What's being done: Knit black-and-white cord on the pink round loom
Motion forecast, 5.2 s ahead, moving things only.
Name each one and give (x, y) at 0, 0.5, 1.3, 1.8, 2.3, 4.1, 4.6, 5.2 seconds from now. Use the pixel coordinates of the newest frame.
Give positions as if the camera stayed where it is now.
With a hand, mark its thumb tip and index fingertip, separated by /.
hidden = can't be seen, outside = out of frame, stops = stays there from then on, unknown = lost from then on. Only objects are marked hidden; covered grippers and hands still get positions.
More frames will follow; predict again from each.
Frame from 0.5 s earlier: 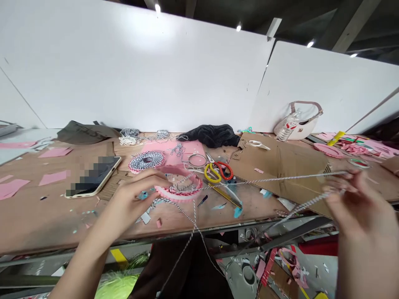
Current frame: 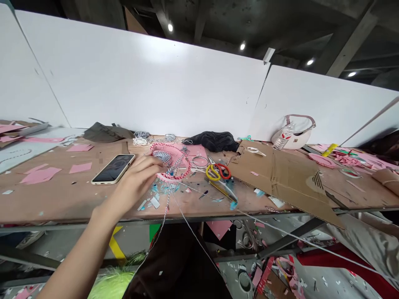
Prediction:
pink round loom: (170, 163) (184, 172) (184, 189) (159, 181) (182, 196) (188, 211) (162, 206) (194, 219)
black-and-white cord: (200, 190) (186, 205) (203, 238) (194, 233) (186, 228) (209, 238) (206, 246) (201, 257)
left hand: (157, 173)/(167, 175) (168, 188)/(184, 190) (171, 200)/(184, 202) (141, 201)/(154, 201) (166, 210)/(179, 215) (172, 223)/(186, 227) (148, 220)/(159, 218) (180, 230)/(191, 232)

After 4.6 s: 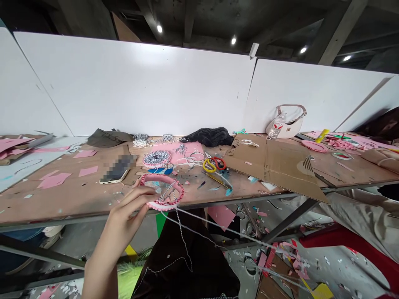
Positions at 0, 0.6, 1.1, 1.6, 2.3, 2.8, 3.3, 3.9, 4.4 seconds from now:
pink round loom: (161, 192) (188, 199) (177, 196) (196, 204) (199, 219) (200, 220) (202, 226) stops
black-and-white cord: (198, 218) (195, 226) (192, 227) (196, 222) (203, 233) (205, 245) (209, 237) (211, 240) (208, 239)
left hand: (151, 204)/(160, 202) (178, 209)/(187, 210) (165, 205)/(174, 208) (181, 212)/(195, 215) (188, 221)/(199, 216) (205, 222)/(208, 208) (196, 215)/(206, 206) (195, 221)/(206, 209) (194, 223)/(203, 214)

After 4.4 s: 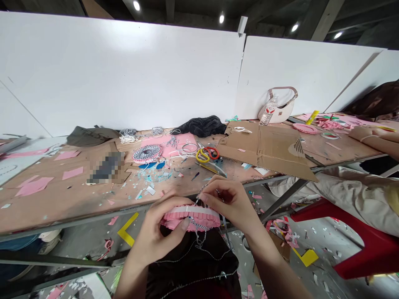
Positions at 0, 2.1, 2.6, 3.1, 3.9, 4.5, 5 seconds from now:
pink round loom: (191, 218) (185, 260) (175, 258) (192, 257) (190, 235) (181, 243) (175, 260)
black-and-white cord: (199, 231) (189, 245) (205, 220) (209, 254) (192, 250) (185, 227) (206, 212)
left hand: (185, 216)/(194, 207) (169, 266)/(180, 244) (154, 266)/(167, 244) (177, 262)/(188, 240) (187, 237)/(189, 220) (180, 249)/(183, 234) (172, 267)/(176, 253)
right hand: (199, 196)/(200, 202) (189, 245)/(185, 241) (268, 184)/(267, 183) unknown

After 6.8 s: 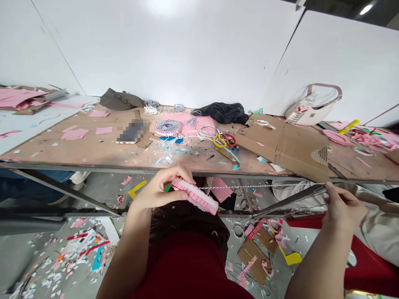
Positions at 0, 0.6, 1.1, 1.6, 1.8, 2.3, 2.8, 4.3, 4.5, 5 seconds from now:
pink round loom: (195, 195) (195, 191) (177, 182) (189, 182) (188, 184) (188, 185) (195, 173) (197, 152) (201, 153) (203, 154)
black-and-white cord: (237, 187) (232, 175) (194, 196) (203, 183) (203, 187) (202, 189) (206, 178) (210, 162) (206, 135) (206, 133)
left hand: (189, 196)/(190, 188) (196, 169)/(195, 167) (176, 165)/(176, 160) (186, 163)/(186, 159) (184, 164)/(186, 158) (185, 162)/(189, 160) (186, 157)/(190, 152) (177, 171)/(192, 164) (183, 172)/(199, 168) (186, 173)/(203, 170)
right hand: (326, 183)/(330, 186) (311, 190)/(314, 193) (304, 185)/(300, 177) (246, 186)/(244, 184) (240, 182)/(241, 184) (232, 187)/(232, 187) (220, 187)/(222, 190) (202, 179)/(200, 178) stops

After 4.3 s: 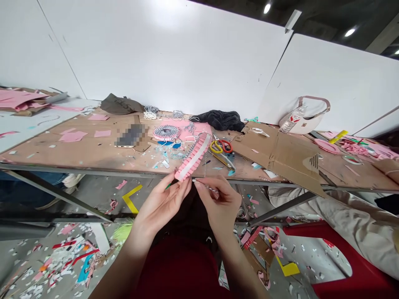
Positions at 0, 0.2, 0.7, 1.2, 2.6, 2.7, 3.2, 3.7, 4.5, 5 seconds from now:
pink round loom: (194, 157) (198, 158) (199, 159) (200, 159) (194, 157) (194, 157) (194, 159) (185, 154) (185, 154) (164, 150)
black-and-white cord: (205, 167) (202, 142) (202, 140) (196, 153) (202, 157) (202, 157) (202, 158) (202, 176) (198, 174) (198, 176)
left hand: (174, 175)/(189, 169) (180, 177)/(195, 172) (182, 178)/(199, 175) (181, 179)/(195, 173) (192, 179)/(190, 173) (193, 180)/(191, 175) (194, 179)/(194, 172) (188, 175)/(185, 170) (188, 173)/(184, 168) (172, 166)/(167, 160)
right hand: (197, 183)/(195, 182) (197, 181)/(195, 180) (197, 181)/(196, 181) (198, 181)/(198, 180) (206, 179)/(207, 178) (205, 179)/(210, 177) (204, 182)/(198, 180) (275, 200)/(280, 203) (261, 259)/(227, 245) unknown

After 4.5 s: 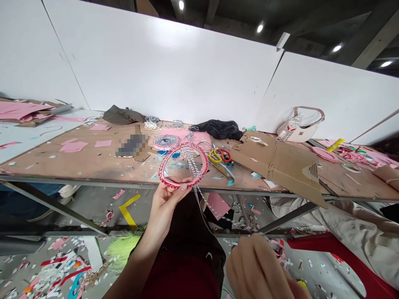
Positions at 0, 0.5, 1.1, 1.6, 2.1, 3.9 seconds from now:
pink round loom: (184, 166) (164, 161) (184, 168) (177, 165) (187, 167) (190, 208)
black-and-white cord: (196, 186) (197, 188) (197, 191) (198, 189) (199, 186) (218, 222)
left hand: (186, 185)/(183, 180) (171, 178)/(166, 172) (187, 188)/(181, 184) (182, 184)/(177, 180) (189, 186)/(183, 184) (186, 212)/(177, 208)

